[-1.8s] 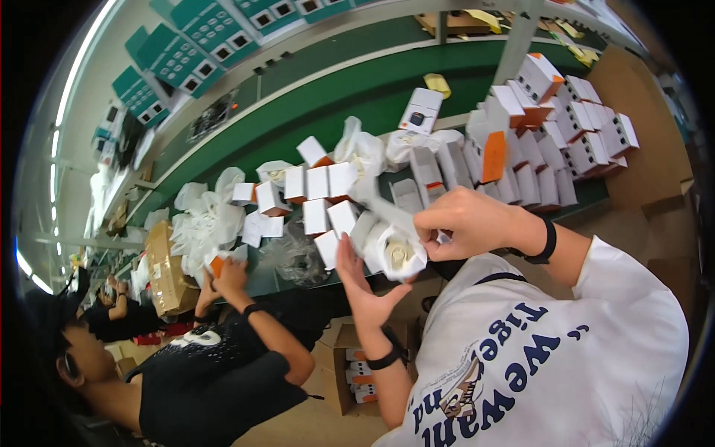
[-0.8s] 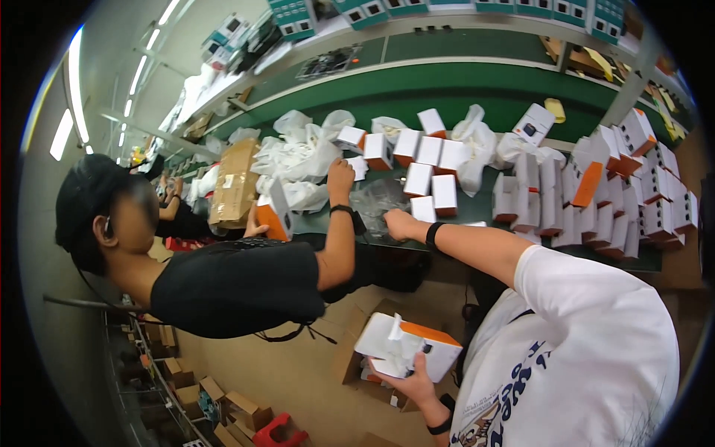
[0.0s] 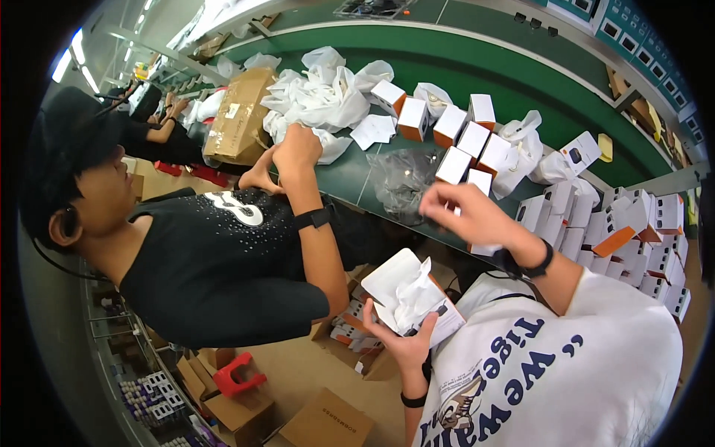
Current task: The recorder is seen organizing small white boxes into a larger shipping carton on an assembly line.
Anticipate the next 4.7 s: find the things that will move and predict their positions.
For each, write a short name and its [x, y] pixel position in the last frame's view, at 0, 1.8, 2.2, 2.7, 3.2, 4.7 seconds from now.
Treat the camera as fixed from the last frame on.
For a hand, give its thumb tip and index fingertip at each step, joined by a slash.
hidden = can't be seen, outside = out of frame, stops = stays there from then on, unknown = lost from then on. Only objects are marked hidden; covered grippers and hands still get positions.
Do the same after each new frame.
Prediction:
white and orange speaker box with wrapped speaker: [416, 302] [462, 332] [482, 324] [489, 323] [514, 329] [517, 322]
coiled black cable: [426, 217] [448, 327] [475, 317] [483, 317] hidden [511, 317]
white instruction leaflet: [538, 265] [538, 265] [541, 264] [543, 271] [567, 368] [556, 356]
left hand: [432, 309]/[365, 298] [463, 341]/[421, 324] [490, 337]/[441, 313] [498, 336]/[453, 312] [523, 350]/[488, 315] [522, 342]/[492, 309]
right hand: [429, 211]/[426, 213] [524, 280]/[528, 263] [533, 276]/[531, 268] [535, 276]/[534, 273] [551, 342]/[574, 298] [541, 348]/[537, 345]

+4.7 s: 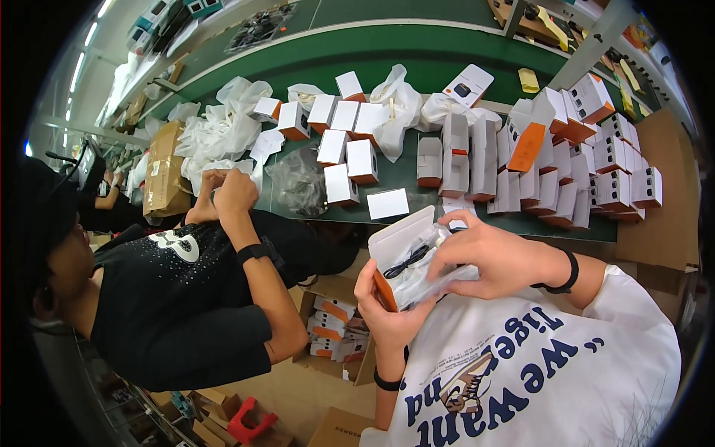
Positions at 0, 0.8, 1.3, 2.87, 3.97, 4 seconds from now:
white and orange speaker box with wrapped speaker: [416, 266] [410, 276] [411, 279] [407, 292] stops
coiled black cable: [406, 263] [409, 269] [413, 272] [406, 287] stops
white instruction leaflet: [433, 282] [419, 298] [422, 302] [422, 311] [417, 316] [417, 316]
left hand: [438, 288]/[372, 259] [441, 295]/[376, 265] [444, 298]/[380, 270] [437, 307]/[380, 300] stops
right hand: [451, 286]/[439, 282] [442, 293]/[432, 292] [446, 299]/[436, 301] [445, 304]/[446, 292] [457, 312]/[450, 308] [457, 312]/[449, 308]

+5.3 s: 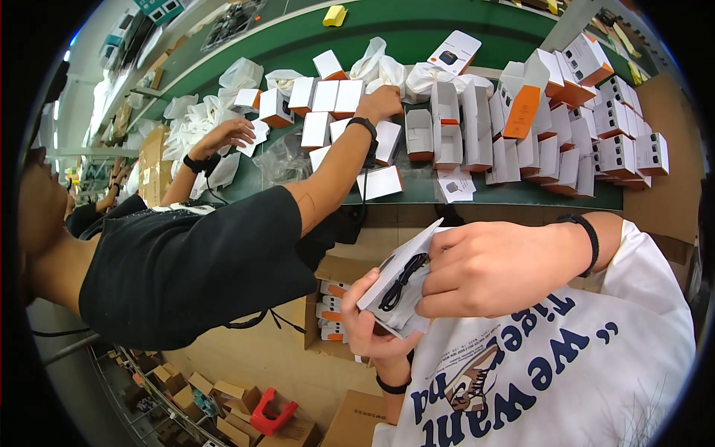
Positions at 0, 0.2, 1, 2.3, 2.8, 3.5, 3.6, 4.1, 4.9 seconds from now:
white and orange speaker box with wrapped speaker: [402, 291] [406, 285] [387, 270] [417, 255] [417, 259] [441, 279] [442, 281] [455, 278] [624, 149]
coiled black cable: [403, 282] [405, 278] [385, 261] [419, 246] [402, 259] hidden hidden hidden hidden
left hand: [429, 298]/[365, 307] [436, 291]/[367, 299] [431, 285]/[321, 273] [453, 266]/[402, 262] [450, 278]/[386, 264] [454, 282]/[415, 255] [432, 281]/[418, 257] [428, 266]/[427, 254] [406, 223]/[402, 212]
right hand: [455, 309]/[434, 304] [455, 308]/[431, 304] [456, 235]/[442, 210] [441, 233]/[445, 216] [451, 211]/[431, 180] [449, 278]/[439, 264] [448, 280]/[438, 266] [454, 260]/[443, 249] [631, 160]/[644, 163]

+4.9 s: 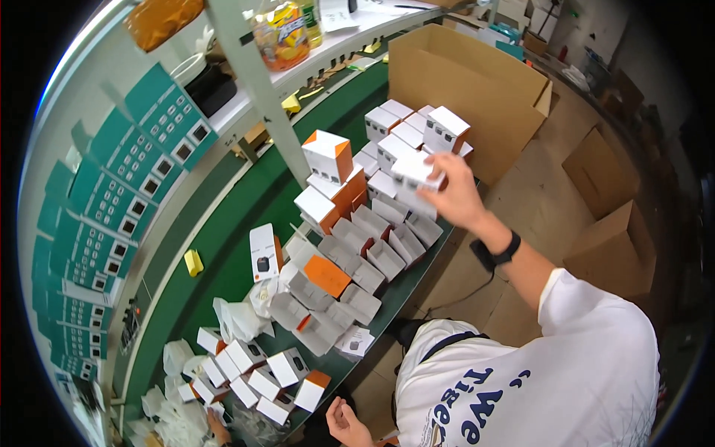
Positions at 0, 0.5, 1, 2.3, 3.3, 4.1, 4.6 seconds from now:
white and orange speaker box with wrapped speaker: [417, 177] [434, 146] stops
open empty white and orange box: [318, 272] [318, 272] [318, 272] [318, 272] [318, 272] [336, 373] [341, 439]
left hand: [344, 405]/[337, 400] [351, 373]/[346, 369] [411, 425]/[409, 423] outside [435, 438]/[427, 429] [372, 396]/[295, 394] [359, 435]/[335, 446]
right hand: [423, 192]/[434, 176] [434, 156]/[450, 140] [483, 324]/[474, 319] [539, 352]/[535, 353] [456, 357]/[449, 352] [357, 331]/[345, 337] [299, 389]/[278, 364]

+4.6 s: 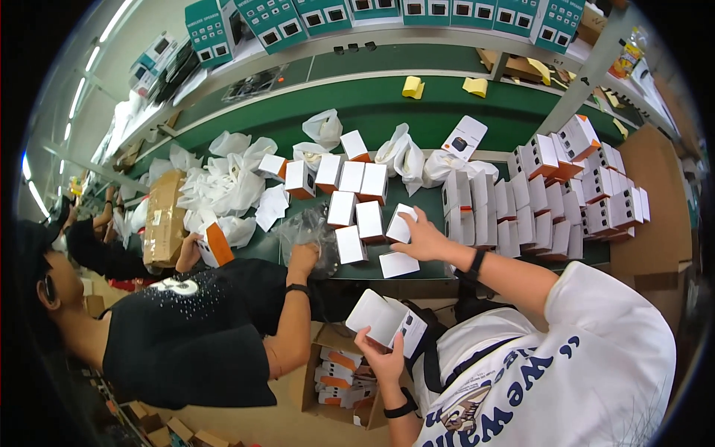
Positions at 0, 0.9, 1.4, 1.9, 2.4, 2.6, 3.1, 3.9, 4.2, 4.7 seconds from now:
open empty white and orange box: [388, 323] [416, 272] [444, 175] [448, 191] [445, 195] [445, 195] [445, 195] [445, 195] hidden hidden
closed white and orange speaker box: [399, 264] [399, 264] [399, 264] [399, 264] [416, 254] [431, 241] [427, 243] [420, 236] hidden hidden
closed white and orange speaker box: [402, 223] [413, 222] [400, 222] [365, 253] [387, 275] [410, 248] [404, 249] [395, 246] hidden hidden
closed white and orange speaker box: [370, 220] [370, 220] [370, 220] [370, 220] [370, 220] [370, 220] [373, 235] [374, 242] hidden hidden
left hand: [400, 333]/[368, 325] [409, 304]/[383, 269] [411, 222]/[383, 207] [358, 254]/[327, 247] [399, 273]/[366, 266] [398, 248]/[373, 244] [381, 247]/[347, 239] [372, 265]/[366, 223] [475, 233]/[482, 193] [405, 263]/[413, 219]
right hand: [395, 252]/[397, 219] [440, 300]/[425, 256] [424, 198]/[448, 162] [422, 216]/[440, 194] [416, 274]/[423, 252] [407, 266]/[422, 237] [396, 269]/[411, 235] [393, 266]/[401, 227] [383, 239]/[377, 224] [408, 273]/[411, 239]

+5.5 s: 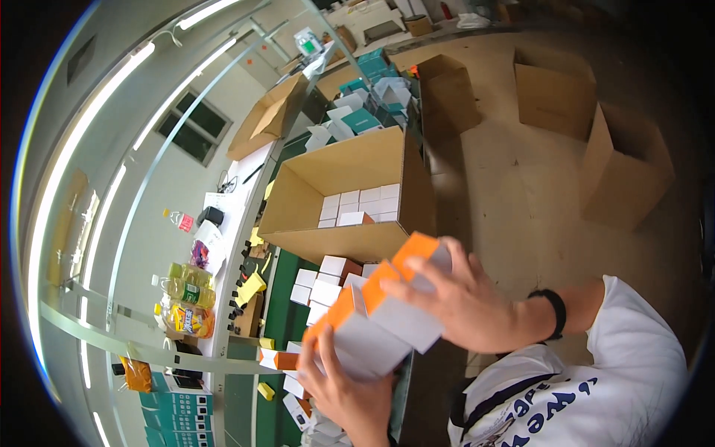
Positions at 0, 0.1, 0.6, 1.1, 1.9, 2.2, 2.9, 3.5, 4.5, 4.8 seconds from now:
closed white and orange speaker box: [426, 259] [416, 188] [336, 118] [304, 159] [311, 197] [317, 197] stops
closed white and orange speaker box: [400, 305] [391, 241] [327, 150] [300, 182] [308, 216] [313, 212] stops
closed white and orange speaker box: [366, 333] [355, 273] [311, 171] [291, 200] [313, 228] stops
closed white and orange speaker box: [331, 348] [317, 293] [299, 191] [286, 218] [317, 258] [325, 254] [319, 260] [320, 272] stops
closed white and orange speaker box: [354, 219] [354, 219] [354, 219] [354, 219] [354, 219] [344, 219] [303, 184] [296, 163] [309, 151] [307, 174]
left hand: [380, 362]/[327, 330] [370, 309]/[314, 261] [324, 204]/[290, 174] [302, 219]/[273, 207] [307, 252]/[289, 245] [319, 239]/[307, 243] [328, 249]/[308, 256] [320, 268]/[297, 256] [289, 214]/[276, 218] [359, 225]/[344, 223]
right hand: [432, 299]/[391, 286] [429, 250]/[381, 217] [361, 158]/[318, 139] [322, 184]/[291, 182] [327, 228]/[307, 223] [358, 247]/[353, 242] [308, 200]/[302, 197] [300, 189]/[294, 188] [306, 178]/[300, 176] [302, 190]/[294, 188]

